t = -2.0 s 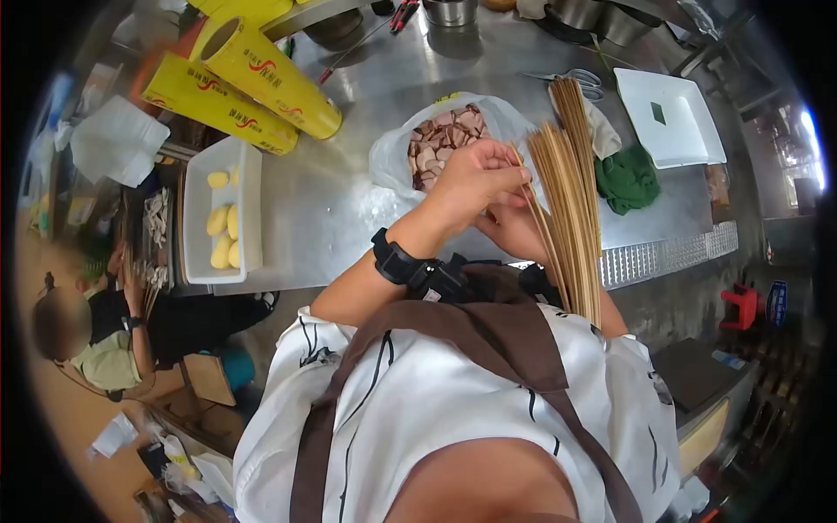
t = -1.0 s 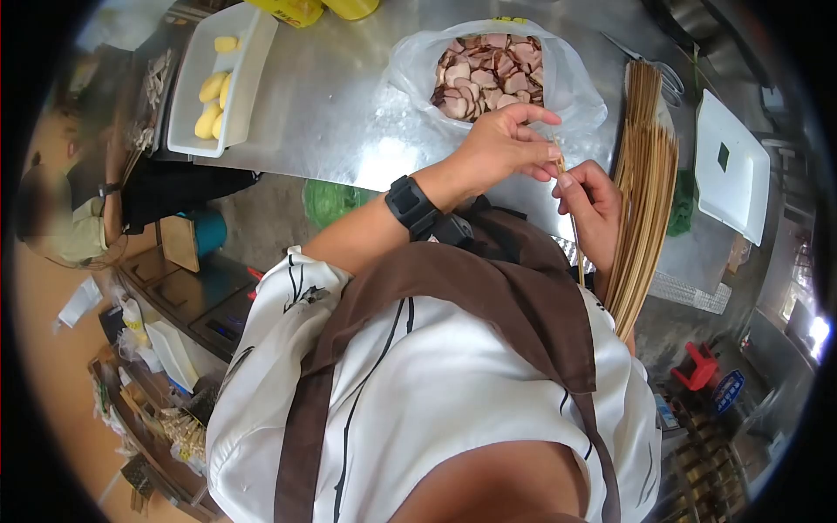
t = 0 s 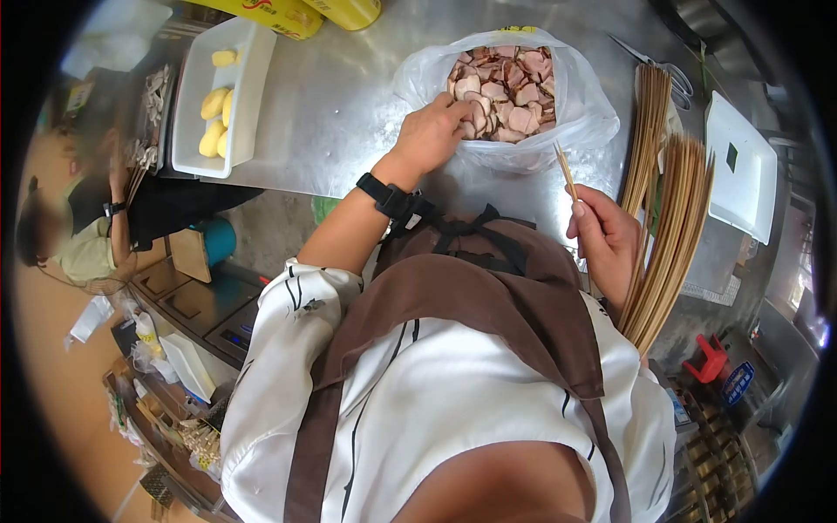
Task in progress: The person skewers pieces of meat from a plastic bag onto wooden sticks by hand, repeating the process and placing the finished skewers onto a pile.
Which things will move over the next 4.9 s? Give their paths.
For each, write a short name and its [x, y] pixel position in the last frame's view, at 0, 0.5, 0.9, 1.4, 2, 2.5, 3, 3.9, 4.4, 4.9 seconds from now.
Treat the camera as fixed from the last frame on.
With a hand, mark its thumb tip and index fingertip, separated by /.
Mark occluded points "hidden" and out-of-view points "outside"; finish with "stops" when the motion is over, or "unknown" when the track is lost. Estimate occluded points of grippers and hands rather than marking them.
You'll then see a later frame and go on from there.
bundle of wooden skewers: [671, 242] [652, 245] [656, 252] [663, 255] [666, 263] [663, 257] [666, 255] [665, 262] [667, 267] [668, 270]
wooden skewer: [578, 216] [570, 225] [578, 231] [592, 229] [598, 230] [595, 229] [603, 228] [605, 229] [605, 234] [607, 242]
slice of meat: [467, 115] [497, 121] [534, 117] [568, 121] [565, 122] [566, 122] [587, 124] [605, 139] [606, 147] [608, 163]
left hand: [459, 128]/[465, 114] [485, 132]/[486, 122] [523, 125]/[523, 106] [561, 118]/[567, 109] [559, 125]/[547, 91] [553, 112]/[565, 108] [574, 116]/[584, 107] [596, 134]/[596, 101] [597, 134]/[608, 129] [601, 151]/[611, 143]
right hand: [576, 208]/[572, 183] [568, 214]/[555, 190] [574, 213]/[563, 184] [589, 210]/[579, 181] [599, 214]/[590, 198] [596, 208]/[591, 171] [605, 200]/[592, 171] [609, 203]/[599, 184] [609, 205]/[597, 185] [613, 207]/[605, 190]

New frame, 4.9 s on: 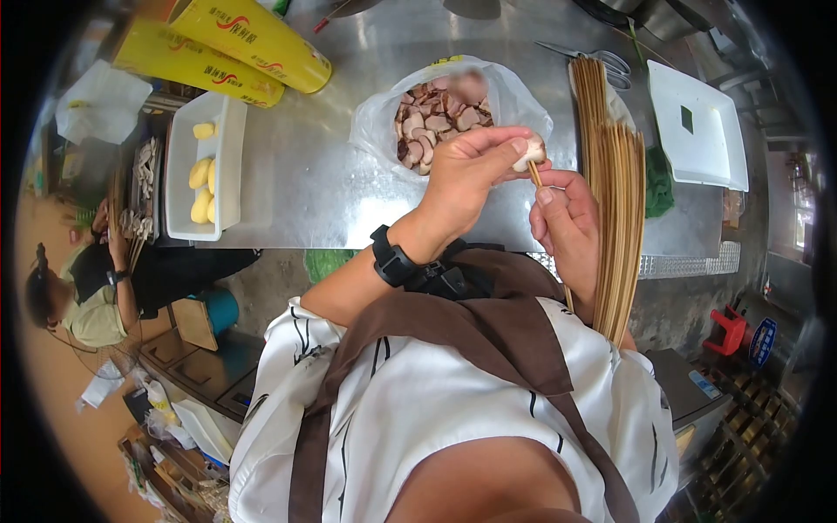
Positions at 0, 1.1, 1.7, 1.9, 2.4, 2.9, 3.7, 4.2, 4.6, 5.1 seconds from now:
slice of meat: [528, 152] [527, 146] [511, 140] [514, 142] [519, 155] [522, 152] [530, 158] [525, 155] [526, 154] [534, 172]
left hand: [516, 142]/[529, 134] [516, 140]/[529, 124] [499, 128]/[506, 116] [504, 133]/[512, 120] [509, 143]/[524, 137] [509, 143]/[522, 121] [525, 155]/[524, 138] [518, 147]/[514, 132] [517, 146]/[520, 137] [527, 166]/[529, 155]
right hand: [544, 190]/[535, 178] [546, 184]/[542, 179] [534, 192]/[525, 184] [534, 194]/[526, 186] [539, 193]/[538, 186] [542, 191]/[544, 187] [542, 184]/[551, 186] [543, 178]/[547, 187] [548, 205]/[535, 233] [542, 200]/[536, 228]

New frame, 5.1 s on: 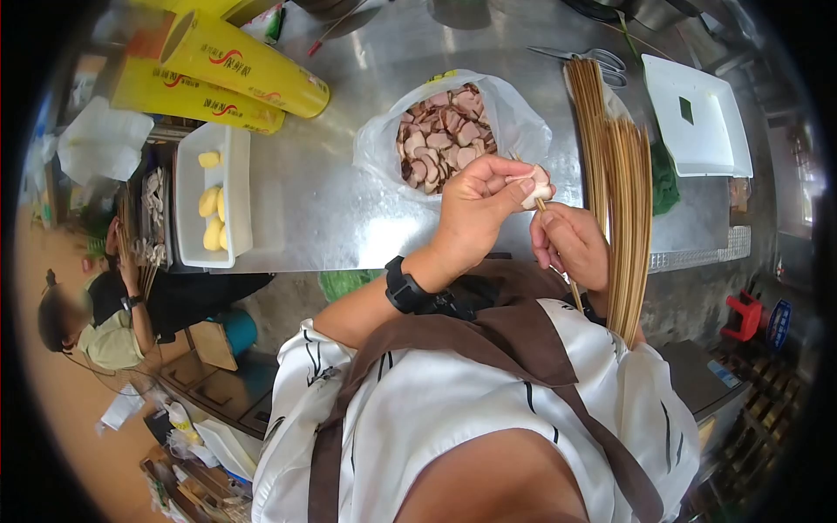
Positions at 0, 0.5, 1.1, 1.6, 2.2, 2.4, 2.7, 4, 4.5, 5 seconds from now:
bundle of wooden skewers: [629, 233] [627, 228] [607, 227] [570, 238] [565, 246] [575, 238] [585, 221] [600, 222] stops
wooden skewer: [552, 233] [550, 232] [556, 227] [537, 227] [514, 227] [528, 218] [535, 207] [553, 219] stops
wooden skewer: hidden hidden hidden [518, 228] [489, 238] [500, 229] [510, 227] [520, 222] [525, 218] [534, 220]
slice of meat: [534, 188] [532, 189] [537, 190] [500, 189] [505, 194] [517, 187] [524, 186] [537, 179] [539, 177] hidden
slice of meat: hidden hidden hidden hidden hidden hidden [408, 153] [476, 147] [479, 146] [497, 153]
left hand: [527, 183]/[528, 172] [522, 183]/[525, 173] [530, 171]/[525, 146] [496, 156]/[499, 155] [408, 155]/[411, 142] [410, 157]/[406, 139] [410, 152]/[405, 133] [464, 136]/[469, 125] [467, 134]/[471, 123] [485, 155]/[493, 149]
right hand: [544, 215]/[539, 243] [542, 210]/[547, 230] [490, 263]/[492, 262] [454, 230]/[449, 232] [481, 217]/[471, 201] [494, 208]/[484, 185] [500, 209]/[488, 186] [513, 207]/[496, 194] [516, 205]/[505, 191] [526, 194]/[517, 192]

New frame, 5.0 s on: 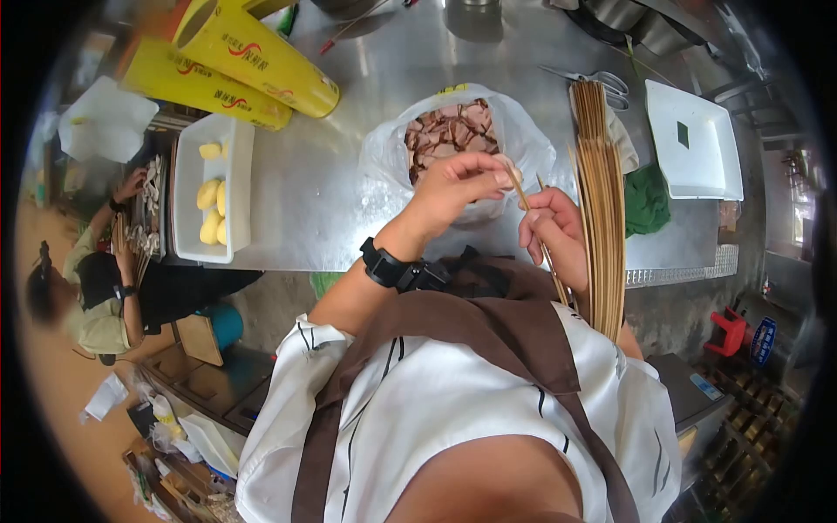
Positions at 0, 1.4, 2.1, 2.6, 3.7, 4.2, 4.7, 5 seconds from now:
slice of meat: [509, 171] [481, 160] [491, 161] [501, 161] [520, 175] [527, 183] [525, 174] [524, 173]
left hand: [498, 172]/[505, 167] [480, 157]/[470, 139] [480, 157]/[485, 144] [494, 163]/[494, 140] [509, 165]/[520, 162] [517, 174]/[529, 173] [513, 167]/[523, 157] [515, 167]/[519, 159]
right hand: [533, 211]/[525, 208] [527, 213]/[522, 205] [527, 221]/[519, 209] [531, 224]/[523, 211] [535, 221]/[528, 206] [539, 219]/[543, 209] unknown

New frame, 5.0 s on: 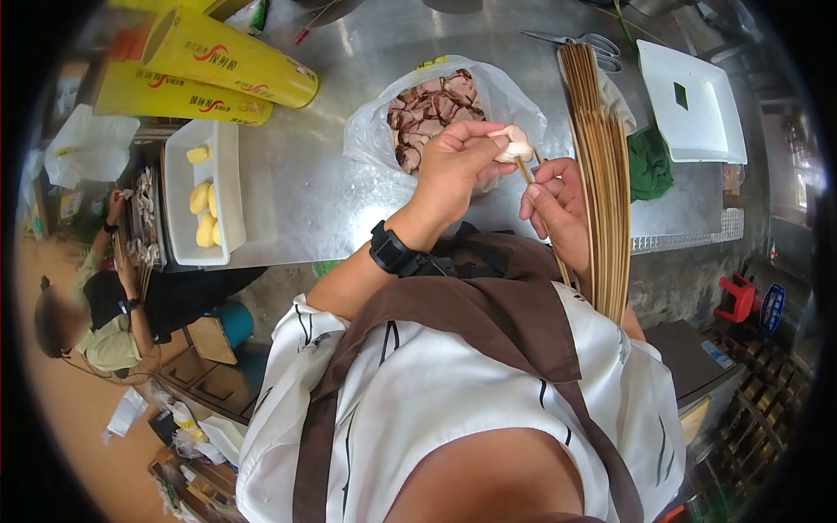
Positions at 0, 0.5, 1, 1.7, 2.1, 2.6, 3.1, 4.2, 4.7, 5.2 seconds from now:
bundle of wooden skewers: [605, 220] [608, 218] [609, 212] [613, 216] [612, 213] [607, 221] [630, 220] [628, 203] [620, 201] [615, 206]
wooden skewer: [540, 209] [546, 213] [545, 209] [550, 209] [555, 211] [561, 219] [567, 226] [567, 200] [566, 202] [565, 208]
wooden skewer: hidden hidden hidden hidden hidden [586, 211] [548, 220] [548, 199] [547, 207] [541, 202]
slice of meat: [511, 144] [525, 160] [526, 165] [532, 168] [540, 168] [543, 172] [546, 175] [548, 156] [545, 155] [538, 159]
slice of meat: hidden hidden hidden hidden hidden hidden hidden hidden [456, 120] [485, 116]
left hand: [500, 138]/[504, 129] [512, 155]/[510, 146] [514, 161]/[510, 151] [522, 163]/[519, 154] [520, 151]/[518, 127] [571, 139]/[575, 140] [519, 160]/[522, 149] [463, 120]/[463, 101] [459, 117]/[456, 111] [479, 109]/[477, 103]
right hand: [533, 188]/[537, 180] [537, 185]/[547, 181] [535, 183]/[553, 180] [539, 192]/[555, 175] [513, 215]/[513, 208] [507, 217]/[505, 208] [550, 205]/[549, 214] [540, 186]/[531, 174] [535, 185]/[527, 177] [532, 186]/[524, 177]

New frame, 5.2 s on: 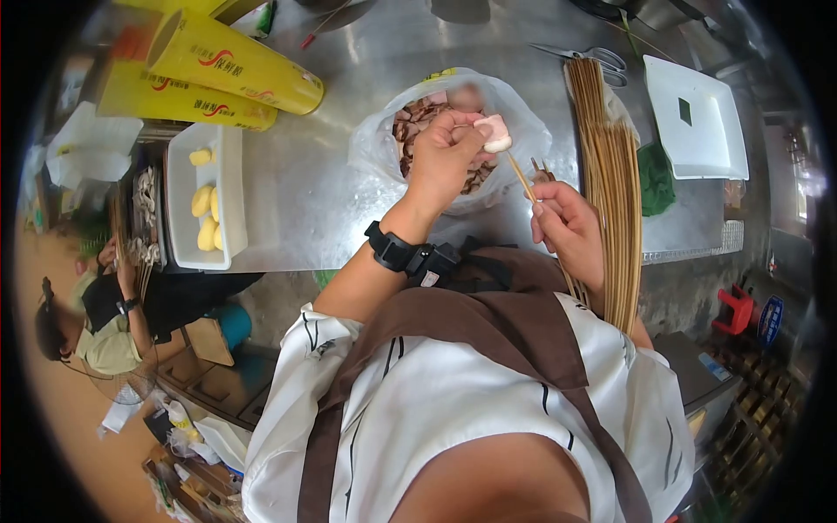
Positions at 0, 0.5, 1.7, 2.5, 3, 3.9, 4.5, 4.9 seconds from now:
slice of meat: [492, 133] [507, 134] [517, 142] [526, 158] [524, 151] [541, 167] [541, 176] [536, 175]
left hand: [486, 127]/[484, 120] [501, 129]/[500, 118] [510, 130]/[515, 123] [519, 148]/[528, 145] [513, 145]/[521, 132] [532, 162]/[536, 150] [533, 176]/[537, 162] [532, 176]/[534, 163]
right hand: [536, 207]/[528, 197] [543, 210]/[537, 201] [540, 203]/[535, 192] [544, 204]/[538, 193] [545, 203]/[539, 194] [550, 193]/[561, 193] [546, 198]/[559, 197] [542, 208]/[547, 185]

